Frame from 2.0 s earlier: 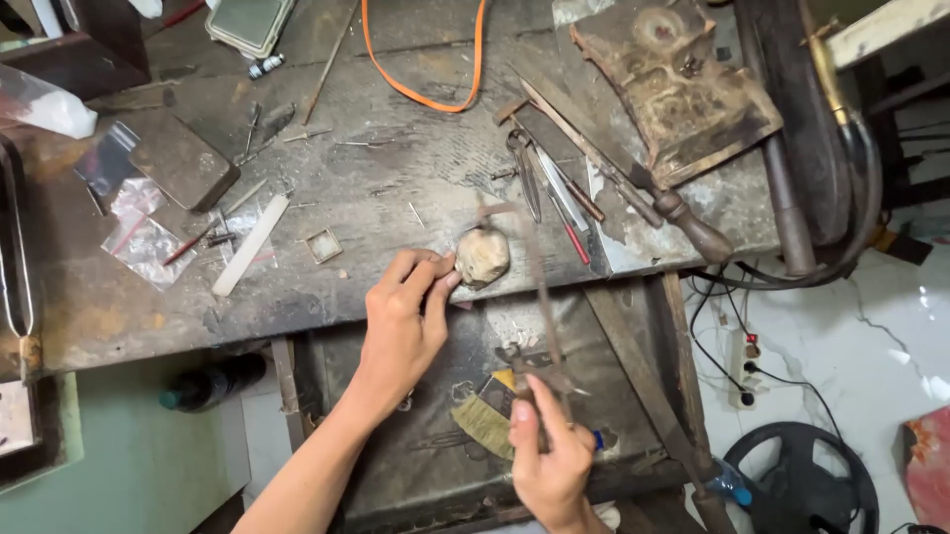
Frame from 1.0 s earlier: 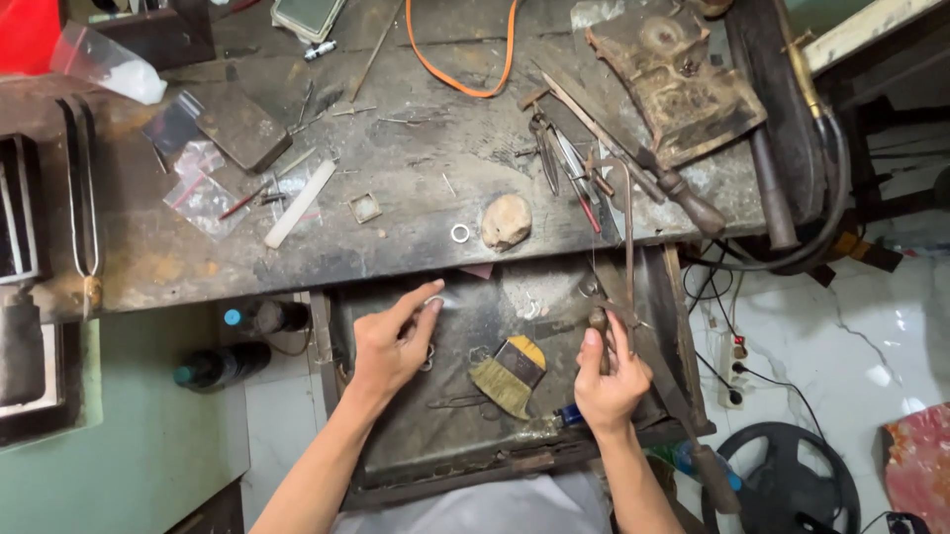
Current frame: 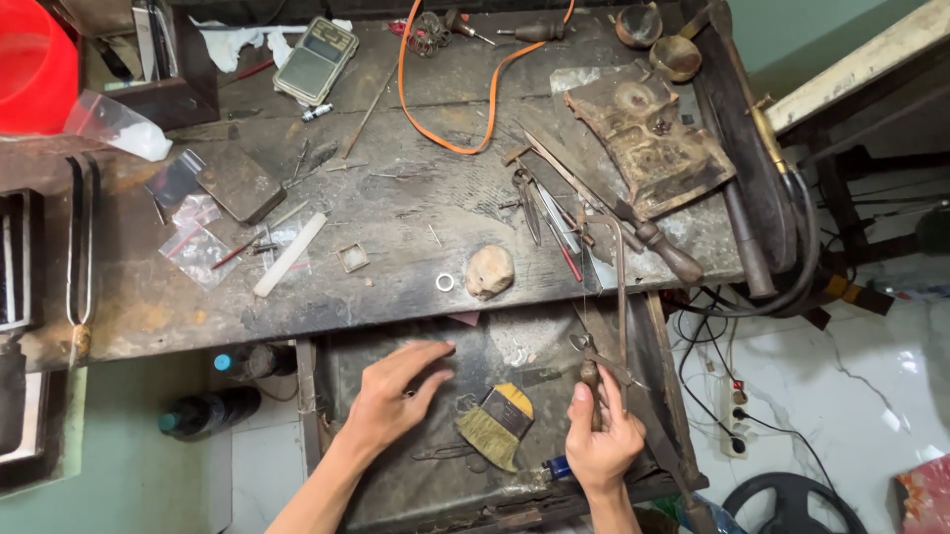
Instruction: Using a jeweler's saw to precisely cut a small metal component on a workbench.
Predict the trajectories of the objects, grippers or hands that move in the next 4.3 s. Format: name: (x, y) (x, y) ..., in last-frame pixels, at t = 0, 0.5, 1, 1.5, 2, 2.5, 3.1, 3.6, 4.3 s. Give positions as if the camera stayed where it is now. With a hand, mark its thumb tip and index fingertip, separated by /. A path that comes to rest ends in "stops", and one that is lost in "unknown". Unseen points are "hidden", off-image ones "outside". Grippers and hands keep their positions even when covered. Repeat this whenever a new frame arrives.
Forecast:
jeweler's saw: (617, 306) (627, 309) (646, 311) (618, 327) (613, 320) (609, 319) (529, 341) (498, 353) (510, 358)
white wax stick: (289, 254) (289, 254) (289, 254) (289, 254) (289, 254) (292, 251) (466, 366) (463, 357) (427, 309)
left hand: (451, 377)/(451, 349) (463, 385)/(460, 350) (470, 396)/(472, 361) (464, 398)/(459, 357) (385, 330)/(369, 305) (274, 280)/(271, 254) (454, 389)/(474, 361) (454, 372)/(476, 354) (416, 328)/(432, 302)
right hand: (579, 391)/(598, 370) (584, 395)/(601, 373) (587, 395)/(605, 375) (573, 405)/(591, 372) (568, 403)/(587, 371) (566, 403)/(585, 370) (527, 432)/(530, 404) (524, 432)/(526, 420) (535, 428)/(533, 413)

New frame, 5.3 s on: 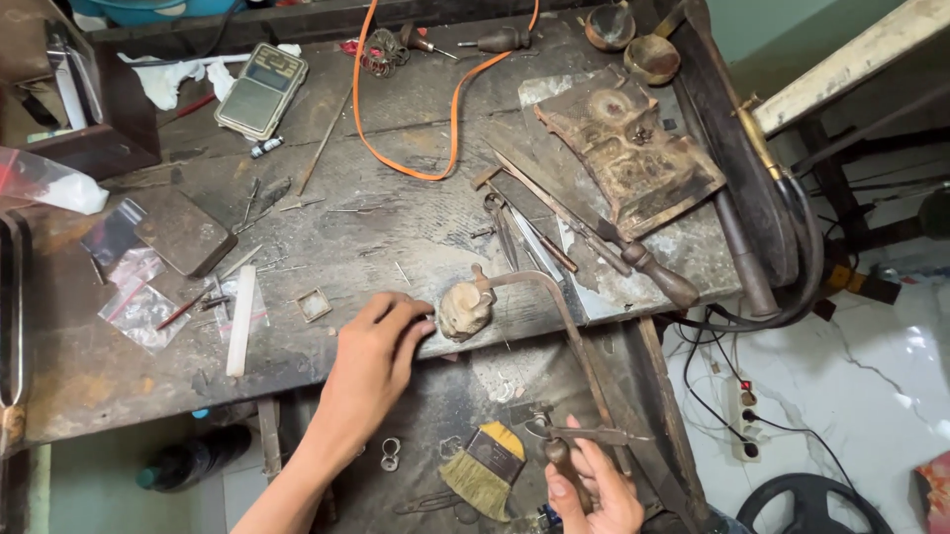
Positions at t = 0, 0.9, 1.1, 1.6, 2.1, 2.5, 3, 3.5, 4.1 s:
jeweler's saw: (576, 363) (477, 318) (473, 308) (474, 305) (470, 307) (470, 314) (478, 339) (471, 317) (481, 338)
right hand: (557, 470)/(577, 429) (489, 419)/(494, 388) (483, 410)/(485, 379) (482, 408)/(486, 377) (476, 409)/(480, 378) (471, 421)/(477, 388) (484, 449)/(485, 418) (473, 423)/(479, 387) (488, 450)/(489, 416)

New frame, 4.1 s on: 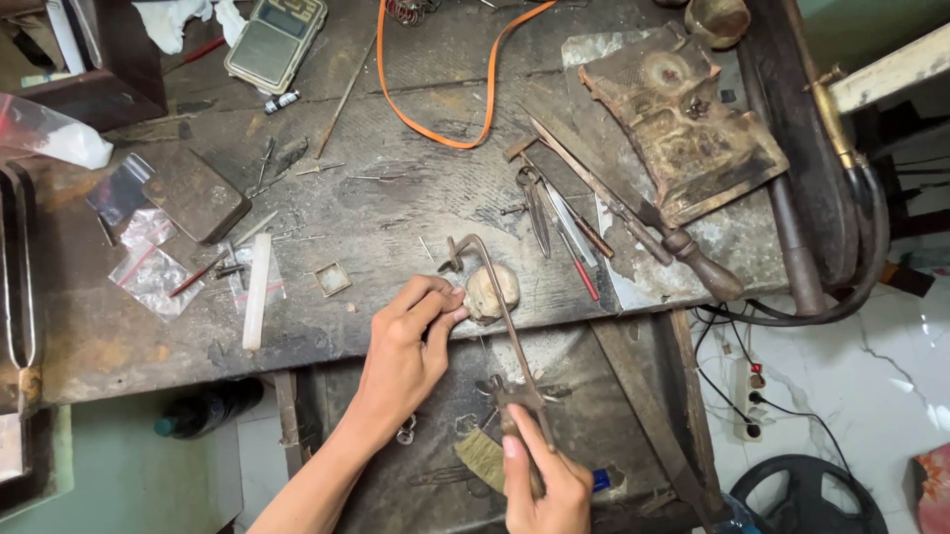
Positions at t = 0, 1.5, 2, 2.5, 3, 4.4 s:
jeweler's saw: (508, 326) (496, 286) (495, 294) (506, 325) (497, 299) (503, 312)
right hand: (511, 443)/(513, 407) (491, 398)/(494, 362) (493, 410)/(498, 373) (509, 444)/(511, 408) (498, 416)/(501, 380) (503, 428)/(509, 390)

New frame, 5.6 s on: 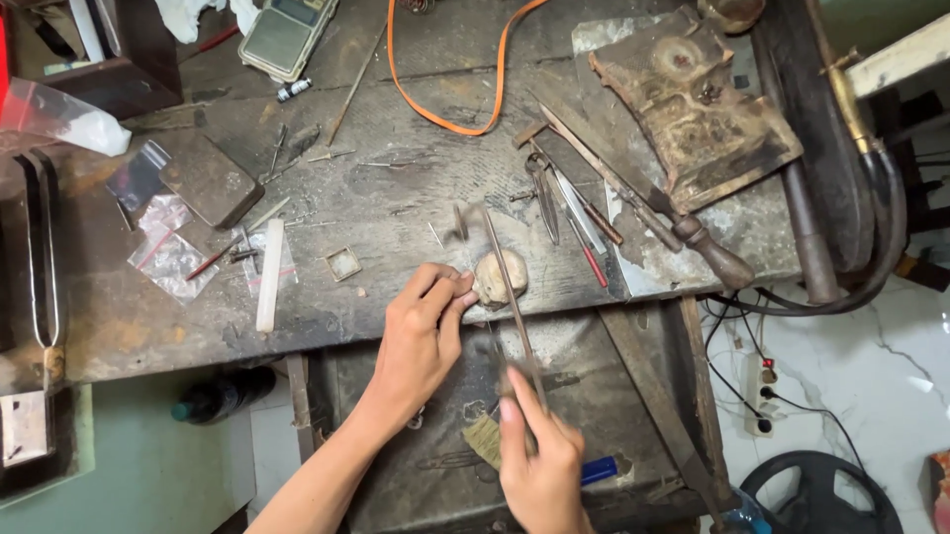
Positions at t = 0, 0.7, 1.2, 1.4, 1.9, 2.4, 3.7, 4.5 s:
right hand: (504, 409)/(512, 373) (512, 409)/(519, 373) (506, 398)/(512, 361) (502, 401)/(509, 365) (514, 429)/(518, 391) (504, 398)/(507, 361) (510, 416)/(517, 379) (515, 431)/(519, 392)

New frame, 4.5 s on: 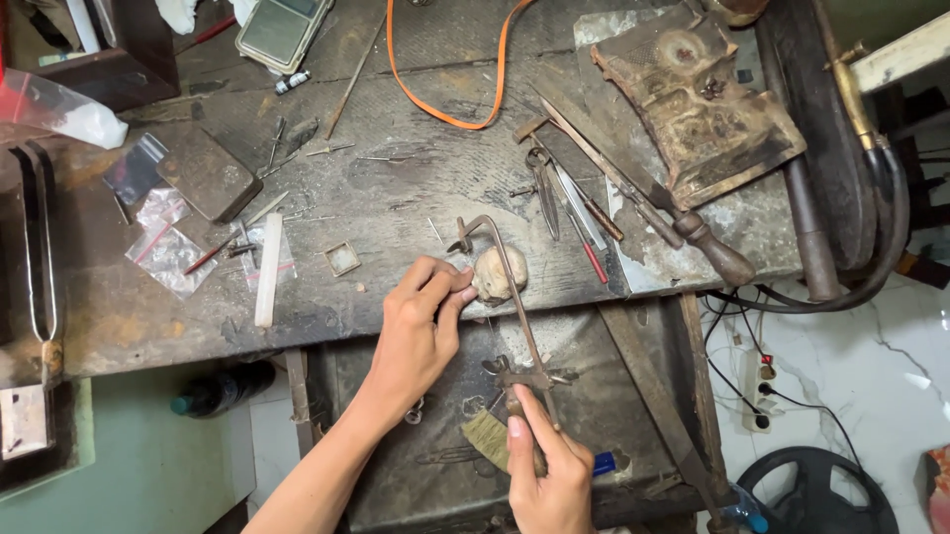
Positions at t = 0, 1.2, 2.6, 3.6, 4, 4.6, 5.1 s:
jeweler's saw: (517, 309) (516, 312) (511, 294) (532, 298) (514, 289) (507, 284) (508, 300)
right hand: (515, 428)/(519, 388) (511, 428)/(520, 393) (508, 405)/(513, 367) (520, 415)/(527, 378) (512, 403)/(517, 368) (504, 395)/(511, 361) (503, 413)/(511, 376)

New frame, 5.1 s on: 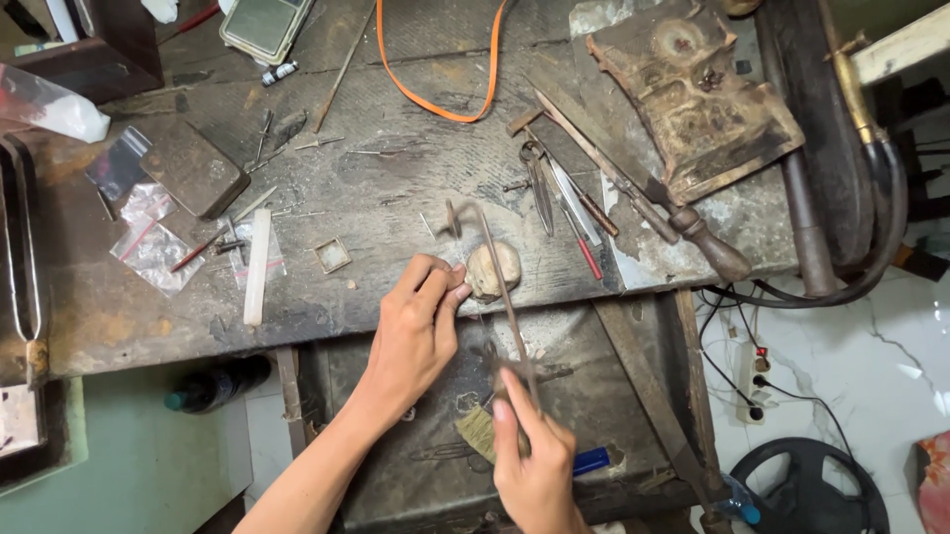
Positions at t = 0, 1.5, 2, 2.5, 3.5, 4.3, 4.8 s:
jeweler's saw: (503, 297) (517, 317) (604, 306) (590, 304) (594, 303) (597, 302) (603, 305)
left hand: (459, 284)/(457, 295) (461, 286)/(455, 296) (460, 291)/(458, 261) (459, 290)/(452, 258) (459, 296)/(438, 247) (443, 306)/(462, 293) (435, 320)/(475, 309)
right hand: (497, 411)/(506, 373) (506, 427)/(513, 396) (562, 404)/(575, 380) (555, 404)/(568, 379) (559, 404)/(573, 378) stops

